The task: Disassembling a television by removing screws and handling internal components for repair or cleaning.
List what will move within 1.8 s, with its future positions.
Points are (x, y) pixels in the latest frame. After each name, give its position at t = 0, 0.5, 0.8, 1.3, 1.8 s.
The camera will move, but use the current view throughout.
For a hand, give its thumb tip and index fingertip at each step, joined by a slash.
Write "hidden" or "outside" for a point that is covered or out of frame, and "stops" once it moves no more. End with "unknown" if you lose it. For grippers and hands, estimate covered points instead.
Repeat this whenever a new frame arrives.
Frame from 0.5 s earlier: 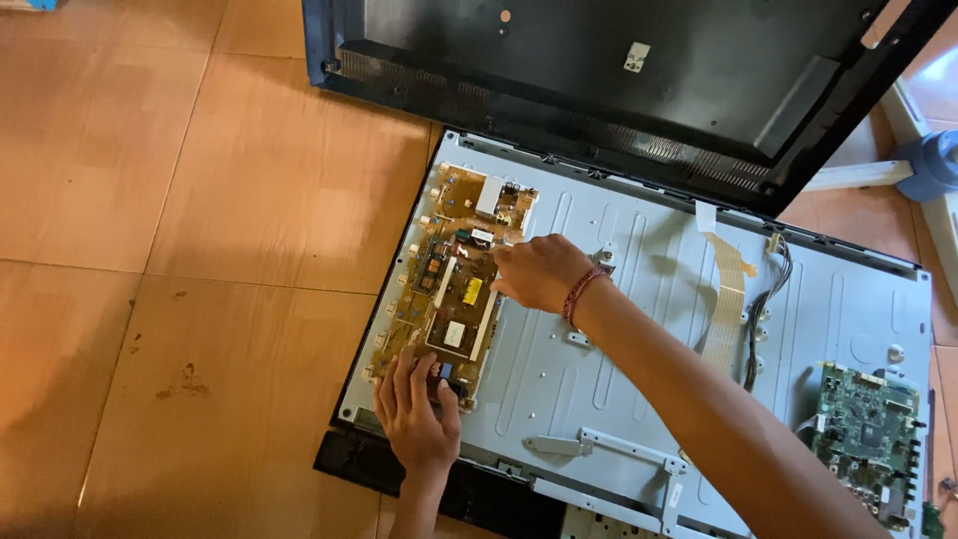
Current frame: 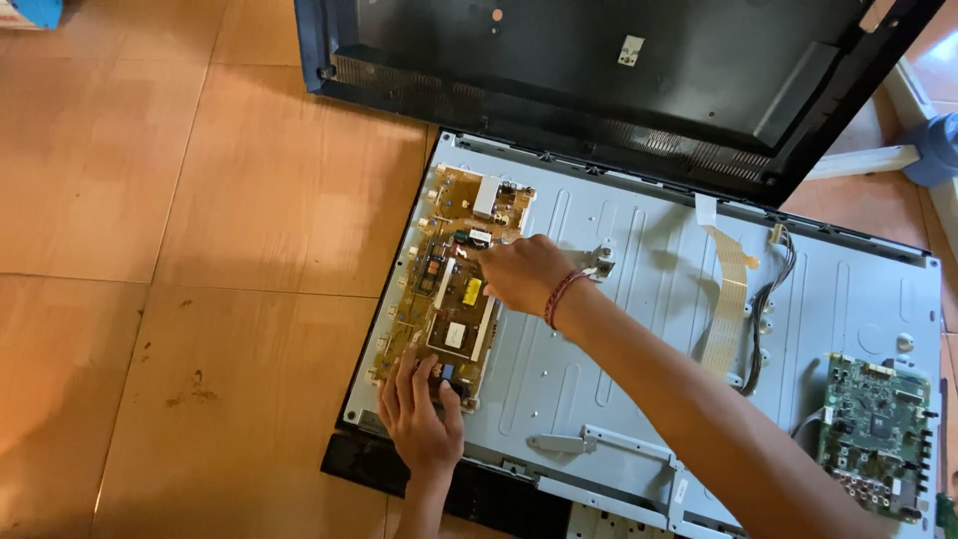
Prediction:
right hand: (491, 289)/(503, 276) (490, 289)/(503, 268) (514, 276)/(514, 268) (488, 274)/(523, 283) (493, 274)/(512, 282)

